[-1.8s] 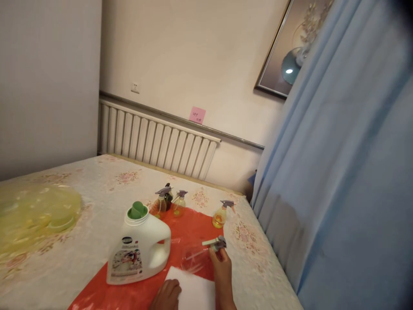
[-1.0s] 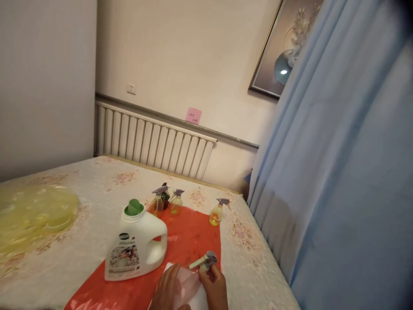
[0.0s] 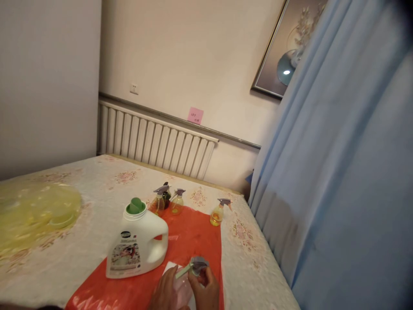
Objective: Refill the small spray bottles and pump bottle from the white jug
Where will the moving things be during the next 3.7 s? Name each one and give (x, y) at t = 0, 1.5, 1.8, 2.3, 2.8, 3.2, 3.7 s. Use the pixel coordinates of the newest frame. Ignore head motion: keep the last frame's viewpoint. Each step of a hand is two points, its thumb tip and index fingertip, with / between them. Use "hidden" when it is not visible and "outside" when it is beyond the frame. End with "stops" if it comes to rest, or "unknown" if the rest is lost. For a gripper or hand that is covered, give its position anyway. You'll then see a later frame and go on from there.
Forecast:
clear pink bottle: (182, 290) (182, 288) (183, 291) (183, 296) (183, 298) stops
gray and green trigger spray head: (197, 265) (200, 272) stops
left hand: (177, 302)/(175, 270) (182, 291)/(180, 267) (182, 295)/(185, 271) (183, 304)/(182, 272) (184, 306)/(183, 274) (182, 309)/(183, 275) (182, 309)/(182, 277)
right hand: (191, 273)/(193, 268) (192, 273)/(194, 261) (194, 279)/(198, 264) (195, 280)/(195, 262) (195, 282)/(196, 261) (192, 280)/(194, 261) (193, 284)/(194, 259)

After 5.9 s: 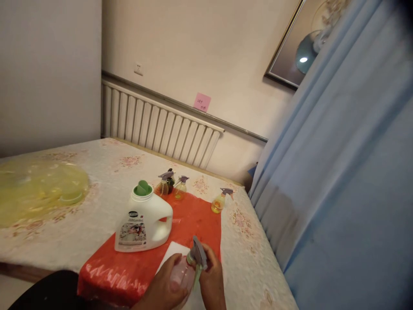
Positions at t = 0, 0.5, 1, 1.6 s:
clear pink bottle: (181, 277) (178, 279) (177, 283) (165, 282)
gray and green trigger spray head: (198, 253) (196, 255) (202, 248) (228, 221)
right hand: (193, 262)/(193, 246) (190, 265)/(191, 245) (194, 255)/(197, 240) (220, 221)/(224, 215)

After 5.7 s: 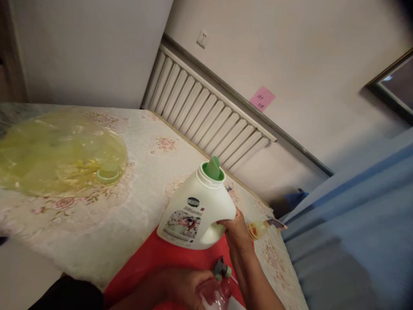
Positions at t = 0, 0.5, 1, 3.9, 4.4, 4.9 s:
white jug with green spout: (197, 209) (260, 224) (287, 297) outside stops
right hand: (216, 217)/(217, 208) (280, 229)/(287, 229) (303, 285)/(304, 284) (300, 309)/(276, 283) stops

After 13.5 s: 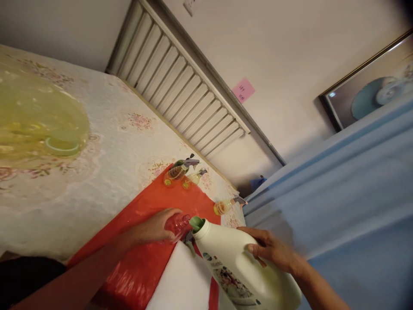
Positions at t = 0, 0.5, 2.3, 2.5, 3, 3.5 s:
white jug with green spout: (244, 265) (237, 266) (215, 207) (206, 201) (172, 194) (171, 195)
clear pink bottle: (178, 225) (178, 225) (178, 229) (179, 231) (180, 242) hidden
left hand: (173, 236)/(185, 213) (172, 236)/(186, 214) (167, 242)/(184, 217) (173, 245)/(187, 220) (171, 259)/(185, 233) unknown
right hand: (246, 247)/(233, 236) (245, 251)/(231, 239) (233, 216)/(231, 210) (223, 210)/(221, 202) (193, 207)/(192, 196) (199, 219)/(200, 211)

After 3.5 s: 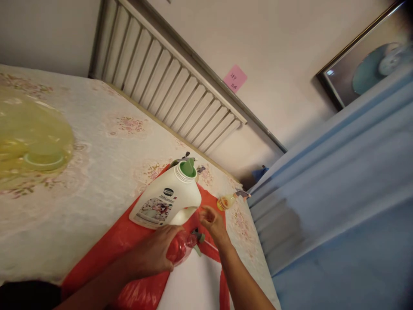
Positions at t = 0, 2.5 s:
right hand: (200, 219)/(200, 210) (188, 247)/(186, 234)

